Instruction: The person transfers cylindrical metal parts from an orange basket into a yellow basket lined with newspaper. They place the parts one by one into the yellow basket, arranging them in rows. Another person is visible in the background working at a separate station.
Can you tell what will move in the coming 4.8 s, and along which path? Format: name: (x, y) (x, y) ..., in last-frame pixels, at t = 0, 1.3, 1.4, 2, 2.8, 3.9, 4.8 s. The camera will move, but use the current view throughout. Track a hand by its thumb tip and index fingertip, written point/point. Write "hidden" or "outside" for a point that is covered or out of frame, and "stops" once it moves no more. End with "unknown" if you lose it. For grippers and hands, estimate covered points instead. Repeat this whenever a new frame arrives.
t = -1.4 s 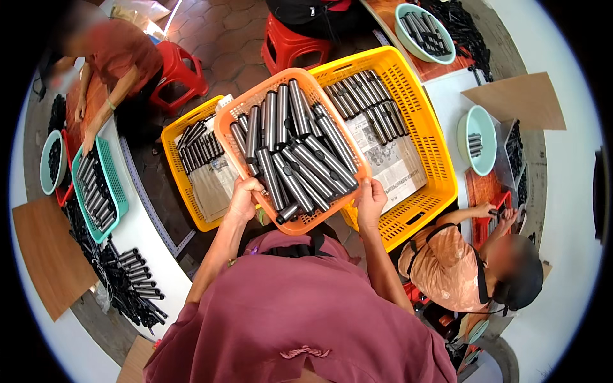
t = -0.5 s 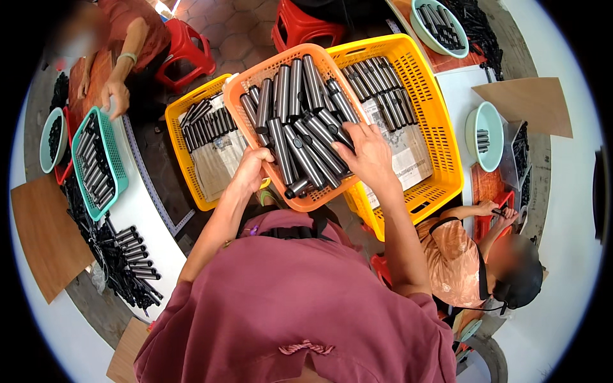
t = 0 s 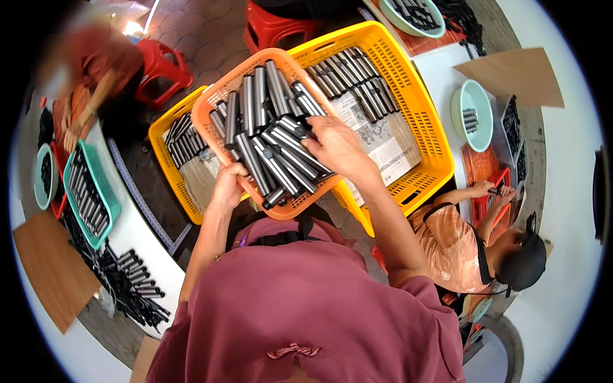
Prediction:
orange plastic basket: (270, 133) (265, 148) (266, 149) (264, 150) (264, 149) (267, 142) (269, 135)
metal cylinder with black ends: (308, 137) (349, 106) (349, 106) (349, 107) (354, 105) stops
left hand: (243, 171)/(247, 159) (230, 187)/(229, 169) (230, 187)/(229, 169) (227, 191)/(230, 174) (230, 188)/(230, 170) (233, 186)/(234, 166) (239, 177)/(243, 163)
right hand: (310, 140)/(314, 126) (352, 113)/(357, 111) (352, 113)/(357, 111) (354, 115)/(357, 111) (356, 111)/(363, 103) (377, 102)/(383, 99) (338, 119)/(347, 113)

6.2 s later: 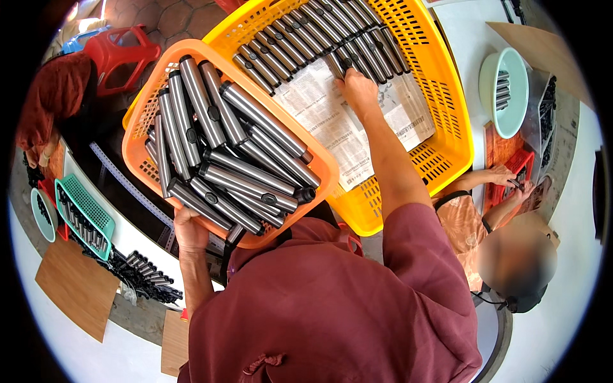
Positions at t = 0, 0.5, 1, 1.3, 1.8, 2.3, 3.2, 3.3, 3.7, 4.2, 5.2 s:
metal cylinder with black ends: hidden hidden hidden (213, 95) (214, 91) (214, 103) (326, 74) (324, 77) (332, 73) (332, 79) (332, 79)
left hand: (195, 211)/(199, 192) (197, 211)/(198, 187) (199, 211)/(198, 187) (202, 208)/(198, 179) (202, 201)/(201, 178) (203, 201)/(202, 177) (198, 208)/(198, 186) (198, 208)/(199, 186) (199, 207)/(198, 185) (200, 204)/(201, 183) (201, 206)/(205, 190)
right hand: (339, 82)/(351, 80) (337, 83)/(351, 79) (343, 81)/(353, 78) (355, 54)/(361, 52) (204, 105)/(205, 102) (209, 106)/(206, 104) (333, 87)/(338, 84) (330, 90)/(338, 85) (344, 91)/(347, 88) (349, 82)/(359, 72) (288, 145)/(273, 102)

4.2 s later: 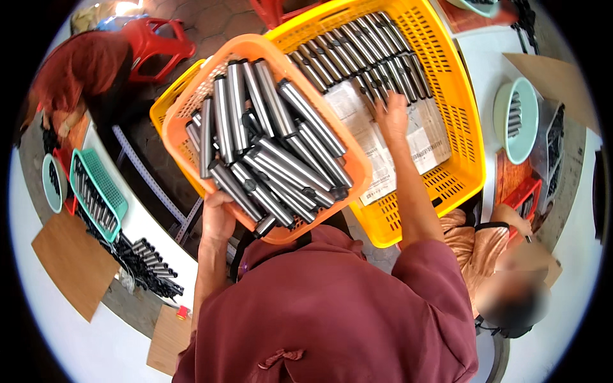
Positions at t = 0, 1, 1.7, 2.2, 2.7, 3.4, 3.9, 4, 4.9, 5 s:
metal cylinder with black ends: hidden (301, 109) (353, 101) (352, 111) (354, 116) (353, 99) (354, 99) (354, 99) (358, 102) (358, 102)
right hand: (378, 100)/(387, 92) (342, 138)/(326, 103) (357, 121)/(365, 119) (360, 127)/(368, 121) (348, 111)/(358, 110) (356, 119)/(362, 116) (359, 121)/(368, 120) (359, 121)/(369, 121) (370, 121)/(374, 122) (371, 123)/(374, 126)

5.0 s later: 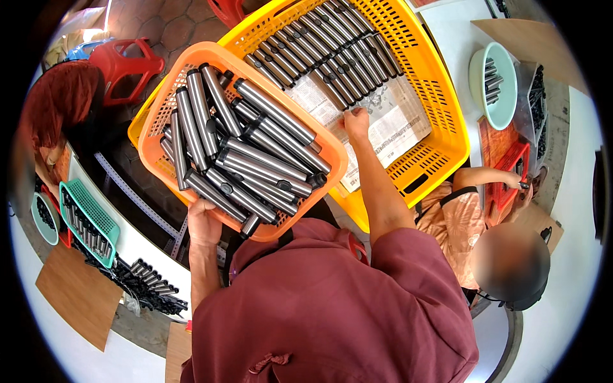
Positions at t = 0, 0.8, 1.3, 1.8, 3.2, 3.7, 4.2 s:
right hand: (346, 109)/(349, 112) (386, 75)/(382, 76) (388, 89)/(386, 69) (376, 97)/(370, 73) (351, 109)/(340, 92) (360, 85)/(369, 67) (259, 174)/(266, 156)

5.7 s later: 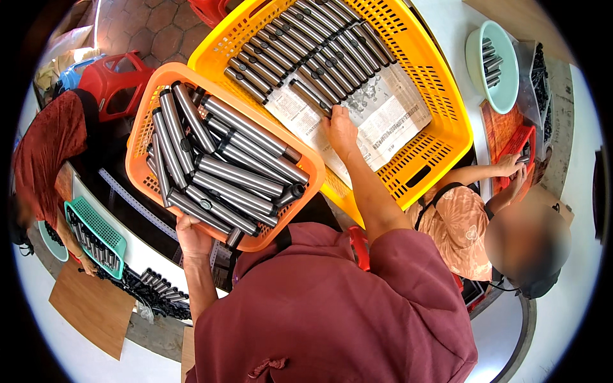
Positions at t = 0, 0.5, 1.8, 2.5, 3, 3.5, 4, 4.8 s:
metal cylinder with black ends: (310, 99) (313, 116) (306, 90) (308, 87) (307, 93) stops
metal cylinder with black ends: hidden hidden hidden hidden (203, 112) (187, 121) (304, 60) (339, 127)
right hand: (326, 119)/(334, 115) (339, 105)/(337, 100) (317, 109)/(326, 104) (314, 104)/(325, 103) (342, 67)/(345, 63) (165, 137)/(181, 101) (277, 78)/(288, 74) (355, 131)/(358, 121)

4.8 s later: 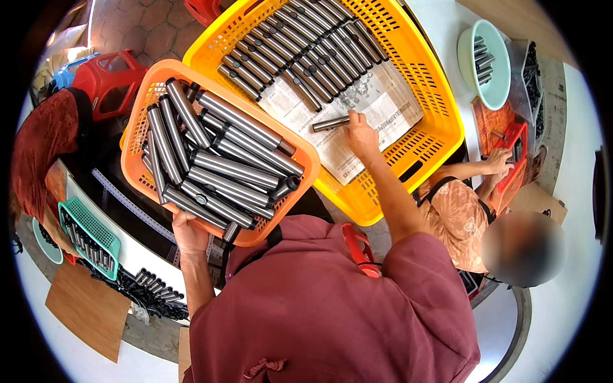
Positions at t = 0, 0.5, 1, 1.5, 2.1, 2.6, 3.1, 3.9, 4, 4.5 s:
orange plastic basket: (218, 153) (218, 152) (219, 153) (218, 153) (218, 150) (219, 148) (212, 151) (194, 165) (191, 167) (185, 184)
metal cylinder with black ends: (332, 124) (301, 119) (287, 104) (289, 90) (294, 92) (293, 92) (289, 95) (279, 103) stops
metal cylinder with black ends: hidden hidden hidden hidden hidden hidden (230, 122) (226, 41) (282, 75) (284, 96)
left hand: (193, 214)/(192, 194) (194, 213)/(193, 192) (193, 216)/(194, 196) (194, 215)/(193, 194) (198, 215)/(197, 192) (198, 211)/(195, 190) (201, 209)/(198, 183) (185, 221)/(182, 201) (180, 225)/(178, 209) (172, 244)/(172, 222)
right hand: (348, 127)/(351, 118) (319, 132)/(322, 125) (308, 113)/(308, 108) (305, 108)/(306, 103) (311, 111)/(314, 109) (308, 111)/(315, 107) (227, 100)/(217, 87) (245, 77)/(268, 56) (291, 100)/(305, 86) (289, 115)/(301, 106)

